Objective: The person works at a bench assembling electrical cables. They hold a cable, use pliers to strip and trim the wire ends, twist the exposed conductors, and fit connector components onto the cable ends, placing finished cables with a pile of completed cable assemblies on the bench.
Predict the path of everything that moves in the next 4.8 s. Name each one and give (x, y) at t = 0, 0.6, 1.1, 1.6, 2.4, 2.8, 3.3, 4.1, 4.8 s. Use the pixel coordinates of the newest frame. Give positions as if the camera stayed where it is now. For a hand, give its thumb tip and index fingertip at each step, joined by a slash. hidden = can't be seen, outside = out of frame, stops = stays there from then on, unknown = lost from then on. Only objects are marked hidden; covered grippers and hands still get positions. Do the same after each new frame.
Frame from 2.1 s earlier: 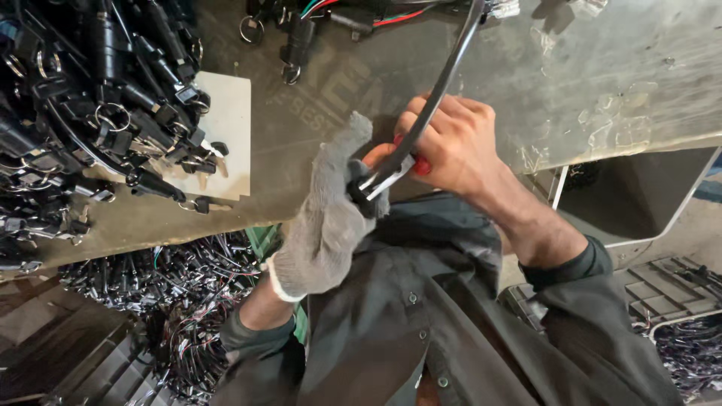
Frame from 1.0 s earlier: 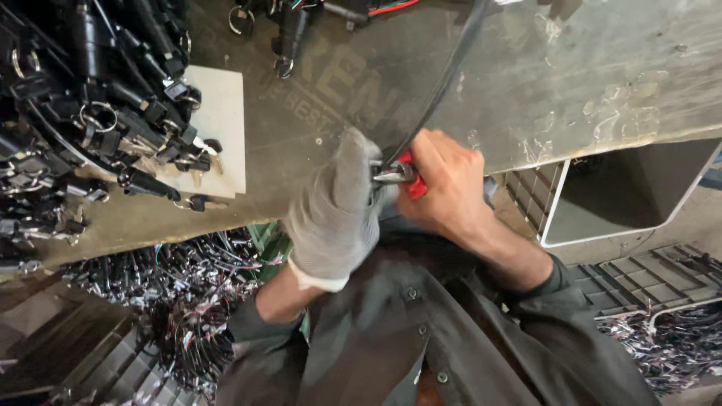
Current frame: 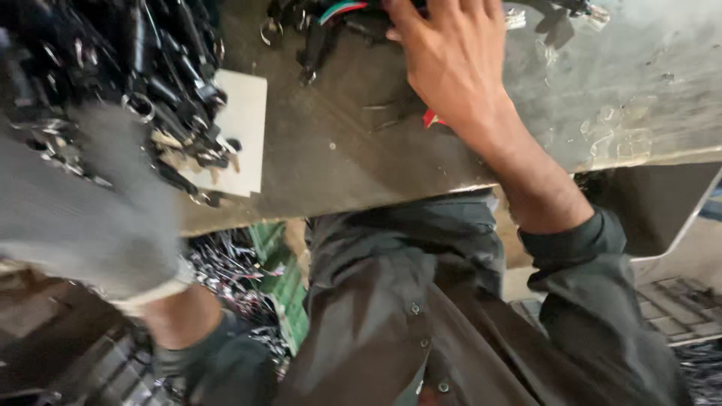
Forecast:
black key switch with cable: (344, 10) (422, 134) (347, 283) (304, 199) (312, 106) (298, 158) (282, 164) (288, 170) (326, 119)
left hand: (128, 109)/outside (407, 213)/(415, 197) (369, 169)/(381, 160) (345, 221)/(359, 201) (304, 144)/(342, 123) (383, 185)/(349, 156) (360, 185)/(344, 168) (371, 185)/(353, 164) (381, 191)/(381, 154)
right hand: (395, 35)/(391, 1) (421, 123)/(460, 82) (361, 274)/(348, 256) (379, 197)/(392, 161) (376, 129)/(383, 68) (383, 173)/(379, 142) (377, 191)/(376, 157) (374, 180)/(371, 149) (385, 178)/(368, 165)

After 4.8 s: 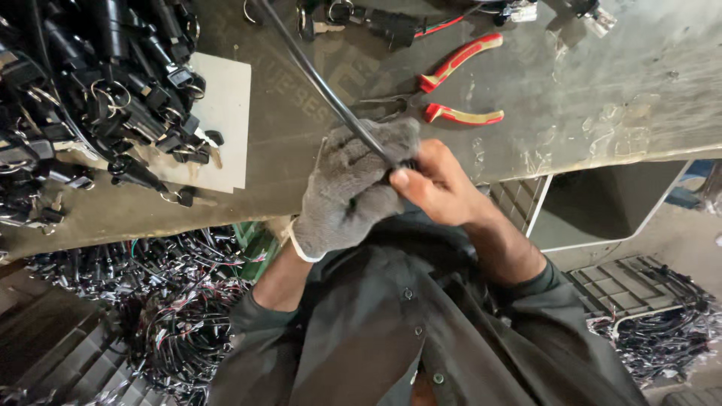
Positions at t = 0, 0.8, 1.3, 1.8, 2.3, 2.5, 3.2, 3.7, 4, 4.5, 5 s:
red and yellow long-nose pliers: (429, 99) (429, 99) (493, 110) (409, 167) (401, 180) (412, 178) (413, 175) (410, 153) (419, 114) (423, 109) (429, 99)
black key switch with cable: (355, 126) (354, 99) (402, 126) (411, 160) (385, 161) (404, 155) (424, 155) (424, 137) hidden hidden hidden
black key switch with cable: (415, 33) (415, 33) (415, 33) (415, 33) (415, 33) (415, 33) (415, 33) (415, 33) (415, 33) (428, 112) (485, 132)
left hand: (397, 197)/(399, 156) (372, 155)/(375, 120) (376, 184)/(395, 154) (357, 212)/(358, 125) (389, 216)/(348, 155) (384, 201)/(355, 159) (383, 217)/(387, 154) (388, 186)/(370, 119) (220, 155)/(83, 110) (413, 125)/(411, 76) (366, 154)/(378, 146)
right hand: (397, 179)/(376, 163) (380, 212)/(402, 119) (433, 153)/(442, 113) (374, 158)/(412, 145) (388, 178)/(395, 151) (388, 169)/(419, 158) (381, 167)/(407, 152) (396, 160)/(406, 133) (398, 129)/(424, 62) (440, 110)/(435, 86) (461, 169)/(419, 180)

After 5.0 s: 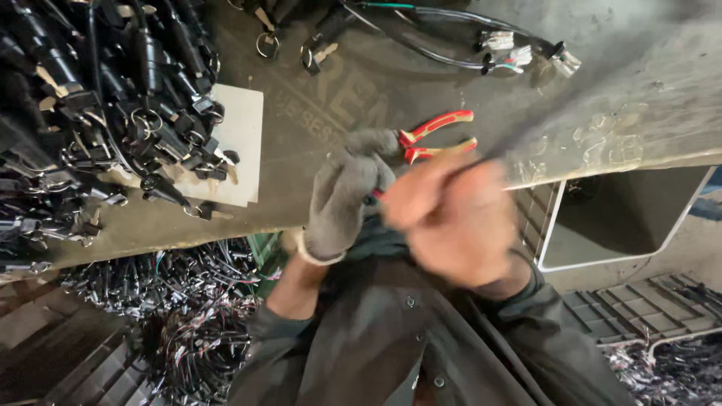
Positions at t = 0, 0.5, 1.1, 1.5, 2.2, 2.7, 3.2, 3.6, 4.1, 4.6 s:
red and yellow long-nose pliers: (413, 145) (413, 145) (413, 145) (413, 145) (413, 145) (413, 145) (413, 145) (413, 145) (473, 145) (417, 180)
black key switch with cable: (474, 164) (351, 213) (482, 253) (360, 150) (317, 183) (349, 165) (349, 190) (354, 124) (421, 146) (434, 168)
left hand: (369, 184)/(380, 176) (340, 211)/(350, 182) (460, 276)/(460, 254) (361, 201)/(385, 177) (386, 192)/(363, 157) (390, 196)/(394, 164) (401, 229)/(403, 210) (360, 166)/(362, 140) (370, 201)/(386, 175) (390, 223)/(379, 150)
right hand: (448, 200)/(412, 209) (357, 236)/(363, 221) (570, 275)/(628, 272) (399, 180)/(380, 144) (389, 187)/(389, 152) (398, 184)/(384, 170) (413, 226)/(378, 192) (374, 221)/(407, 134) (410, 179)/(420, 149) (385, 175)/(416, 157)

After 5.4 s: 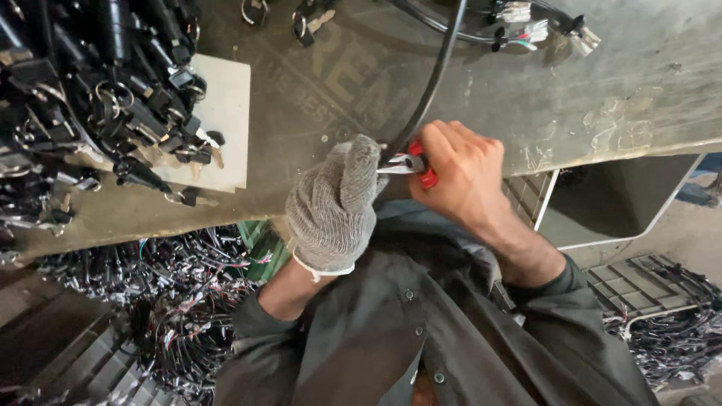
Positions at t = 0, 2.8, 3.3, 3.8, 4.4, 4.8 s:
red and yellow long-nose pliers: (415, 165) (411, 100) stops
black key switch with cable: hidden hidden (422, 116) (336, 213) (449, 237) (471, 223)
left hand: (372, 171)/(358, 143) (322, 24)/outside (385, 188)/(386, 168) (281, 227)/(319, 197) (463, 275)/(448, 210) (423, 236)/(433, 220)

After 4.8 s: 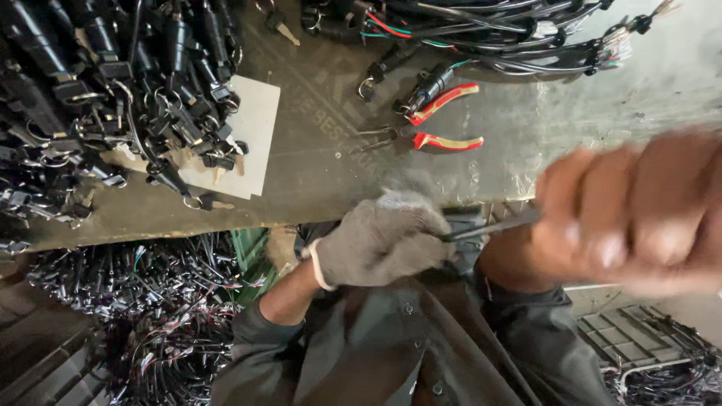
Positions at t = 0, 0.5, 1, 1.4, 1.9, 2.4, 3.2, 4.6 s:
red and yellow long-nose pliers: (420, 130) (420, 130) (420, 130) (420, 130) (420, 130) (420, 130) (423, 175) (416, 195)
black key switch with cable: (479, 231) (330, 181) (346, 168) (398, 137) (350, 222) (378, 119) (417, 157) (426, 158)
left hand: (432, 247)/(441, 235) (390, 180)/(379, 157) (407, 199)/(386, 163) (408, 192)/(399, 147) (401, 251)/(411, 232) (386, 169)/(394, 139) (376, 204)/(381, 175) (374, 196)/(381, 171)
right hand: outside/(713, 198) (405, 181)/(395, 152) (411, 190)/(395, 158) (410, 188)/(403, 186) (408, 242)/(373, 219) (392, 203)/(412, 152) (407, 175)/(412, 151) (409, 198)/(421, 179)

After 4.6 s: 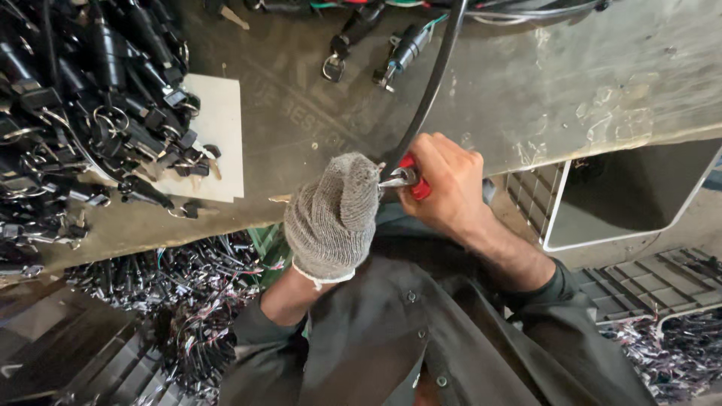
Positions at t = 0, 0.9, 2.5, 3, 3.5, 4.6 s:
red and yellow long-nose pliers: (407, 176) (405, 170) (412, 114) stops
black key switch with cable: (411, 135) (416, 166) hidden hidden hidden hidden
black key switch with cable: hidden hidden hidden (370, 157) (325, 299) (455, 260)
left hand: (360, 183)/(359, 159) (388, 212)/(364, 148) (327, 138)/(262, 85) (365, 225)/(381, 215) (353, 176)/(365, 166) (428, 272)/(435, 240)
right hand: (401, 179)/(411, 158) (373, 171)/(399, 149) outside/(496, 1) (450, 92)/(462, 88) (363, 279)/(358, 269) (481, 292)/(409, 236)

